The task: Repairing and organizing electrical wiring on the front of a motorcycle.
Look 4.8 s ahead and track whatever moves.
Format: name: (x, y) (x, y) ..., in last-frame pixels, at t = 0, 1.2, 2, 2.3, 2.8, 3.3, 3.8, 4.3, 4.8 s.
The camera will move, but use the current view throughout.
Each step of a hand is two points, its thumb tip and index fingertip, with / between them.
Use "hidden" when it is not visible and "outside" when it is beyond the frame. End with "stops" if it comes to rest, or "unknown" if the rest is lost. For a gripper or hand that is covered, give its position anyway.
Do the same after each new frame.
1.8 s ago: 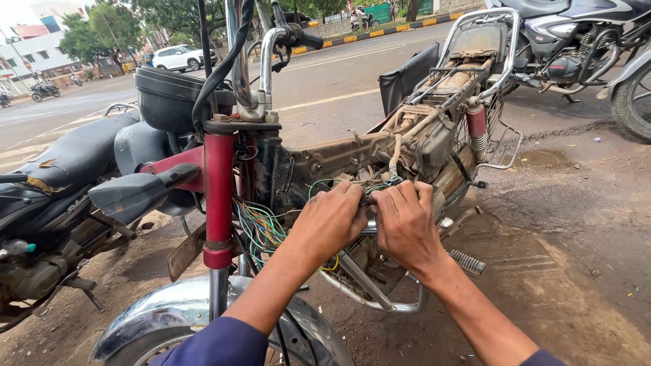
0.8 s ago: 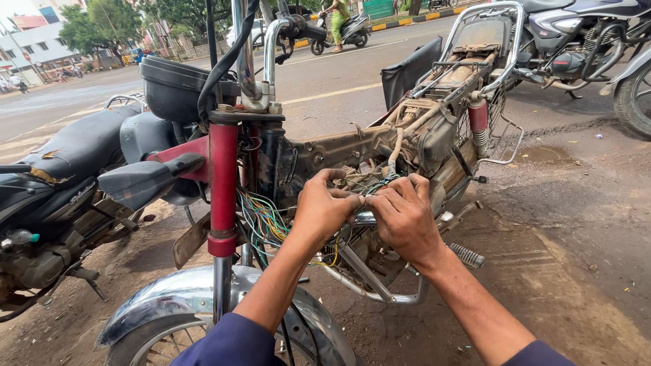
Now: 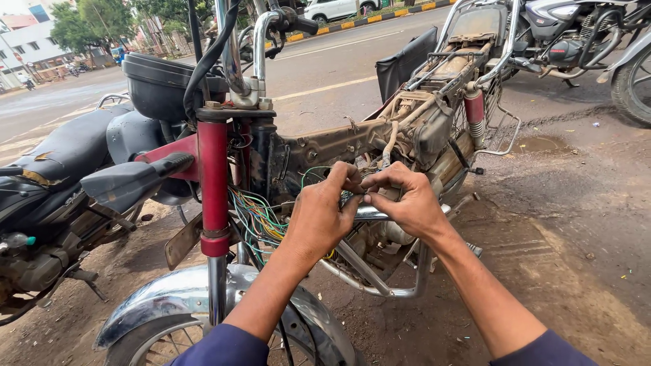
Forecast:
bundle of multicolored wires: (275, 220) (274, 218) (312, 225) (306, 223) (311, 235) (312, 228) (299, 224) (290, 231) (282, 226)
left hand: (358, 197)/(351, 175) (353, 193)/(347, 172) (346, 176)/(352, 157) (355, 170)/(352, 190) (348, 188)/(343, 176) (344, 188)/(341, 183) (219, 162)/(218, 158) (269, 255)/(250, 233) (244, 216)/(235, 217)
right hand: (366, 199)/(364, 186) (366, 195)/(364, 184) (364, 185)/(362, 174) (366, 181)/(365, 174) (364, 189)/(361, 179) (362, 188)/(360, 163) (359, 201)/(357, 187) (334, 265)/(330, 249) (315, 260)/(319, 246)

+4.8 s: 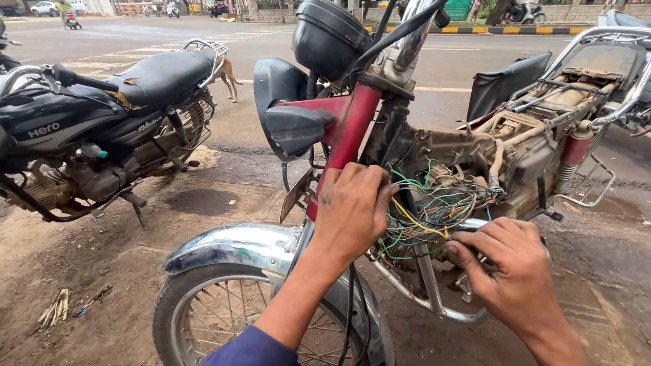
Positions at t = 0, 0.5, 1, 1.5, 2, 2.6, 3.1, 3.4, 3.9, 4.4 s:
bundle of multicolored wires: (427, 208) (417, 208) (407, 215) (413, 218) (401, 224) (416, 219) (417, 216) (416, 211) (420, 220) (396, 218)
left hand: (394, 187)/(384, 185) (385, 205)/(374, 201) (369, 206)/(363, 206) (365, 201)/(353, 204) (367, 203)/(357, 208) (375, 202)/(366, 203) (380, 205)/(371, 203) (393, 227)/(381, 201) (371, 213)/(370, 202) (376, 197)/(378, 185)
right hand: (450, 251)/(455, 239) (464, 228)/(467, 218) (437, 254)/(437, 242) (471, 235)/(472, 224) (408, 195)/(414, 190) (511, 151)/(500, 120) (488, 256)/(490, 242) (518, 223)/(512, 212) (501, 245)/(502, 230) (395, 207)/(421, 179)

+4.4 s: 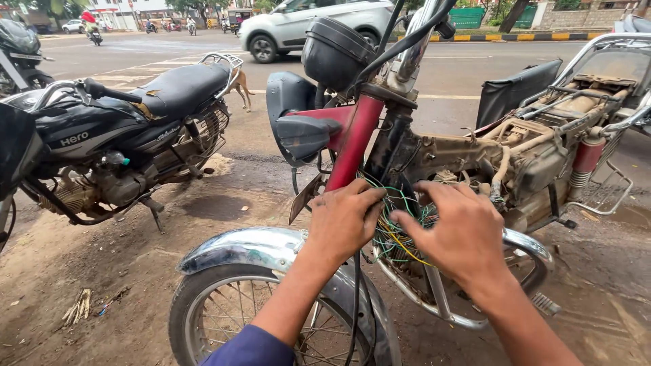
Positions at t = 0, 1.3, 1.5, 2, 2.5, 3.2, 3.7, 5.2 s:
bundle of multicolored wires: (399, 224) (383, 237) (385, 221) (367, 218) (381, 235) (383, 240) (387, 250) (404, 241)
left hand: (380, 203)/(381, 193) (372, 198)/(370, 200) (377, 200)/(376, 199) (364, 212)/(369, 201) (369, 218)/(371, 204) (369, 217)/(372, 203) (374, 220)/(377, 211) unknown
right hand: (398, 213)/(422, 186) (389, 215)/(381, 204) (399, 198)/(388, 172) (394, 208)/(377, 194) (393, 198)/(394, 215) (399, 211)/(378, 201) (386, 208)/(393, 204) (429, 361)/(427, 335)

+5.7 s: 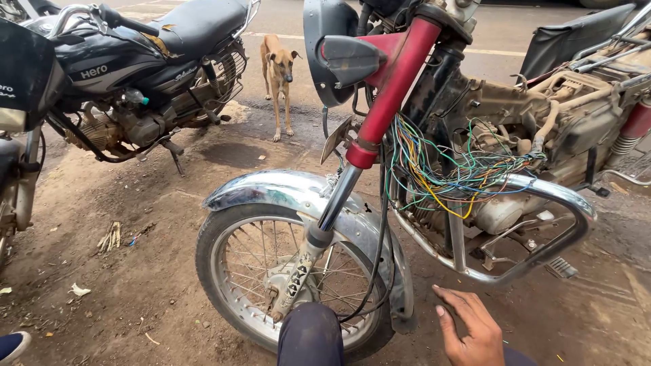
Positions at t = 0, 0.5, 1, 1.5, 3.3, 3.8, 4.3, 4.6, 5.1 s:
bundle of multicolored wires: (455, 171) (455, 171) (455, 171) (455, 171) (455, 171) (455, 171) (455, 171) (410, 182) (414, 167)
roll of black electrical tape: hidden (346, 320) (415, 311) (414, 314) hidden hidden hidden hidden hidden
strip of black tape: hidden hidden hidden hidden hidden hidden (406, 174) (409, 154) (421, 134)
right hand: (439, 309)/(437, 290) (418, 320)/(407, 301) (441, 320)/(439, 300) (449, 316)/(444, 279) unknown

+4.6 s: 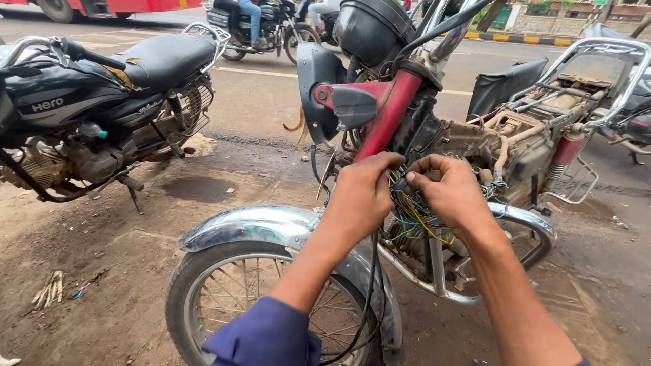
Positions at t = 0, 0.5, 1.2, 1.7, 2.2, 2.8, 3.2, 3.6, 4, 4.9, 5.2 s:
bundle of multicolored wires: (412, 208) (416, 197) (407, 205) (406, 213) (415, 208) (398, 202) (399, 203) (397, 201) (408, 203) (415, 203) (417, 200)
strip of black tape: (401, 183) (412, 165) (405, 173) (406, 177) (418, 175) (398, 166) (396, 170) (397, 171) (403, 171) (398, 166) (399, 162)
left hand: (387, 174)/(398, 161) (395, 165)/(400, 158) (394, 173)/(399, 168) (399, 172)/(405, 165) (404, 169)/(410, 161) (391, 163)/(397, 161) (390, 167)/(395, 163) (388, 169)/(394, 163) (396, 172)/(396, 167) (396, 174)/(397, 142) (393, 172)/(396, 150)
right hand: (409, 177)/(407, 176) (431, 164)/(429, 162) (415, 172)/(417, 164) (414, 173)/(419, 169) (427, 170)/(428, 166) (405, 163)/(405, 157) (403, 166)/(405, 150) (406, 170)/(404, 157) (411, 169)/(410, 162) (407, 161)/(413, 162) (403, 159)/(414, 159)

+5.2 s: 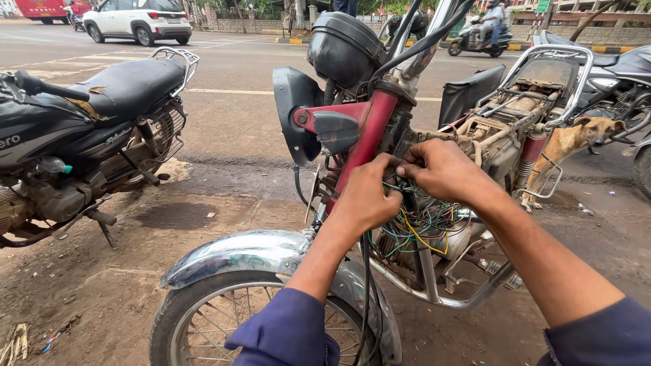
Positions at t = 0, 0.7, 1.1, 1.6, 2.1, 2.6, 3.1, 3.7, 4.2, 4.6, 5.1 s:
strip of black tape: (397, 175) (400, 182) (402, 186) (396, 189) (394, 184) (398, 179) (405, 180) (401, 187) (406, 184) (408, 184) (411, 183)
left hand: (393, 187)/(394, 163) (394, 175)/(391, 184) (396, 183)/(395, 174) (388, 187)/(386, 166) (392, 183)/(387, 168) (393, 173)/(387, 161) (399, 175)/(381, 169) (396, 184)/(382, 173) (400, 185)/(383, 178) (403, 177)/(391, 170) (405, 179)/(387, 172)
right hand: (400, 172)/(411, 170) (408, 186)/(404, 173) (404, 191)/(409, 169) (402, 191)/(410, 164) (416, 186)/(402, 161) (403, 180)/(406, 172) (411, 180)/(417, 159) (416, 195)/(408, 190) (413, 189)/(415, 176) (414, 181)/(427, 182) (416, 186)/(425, 179)

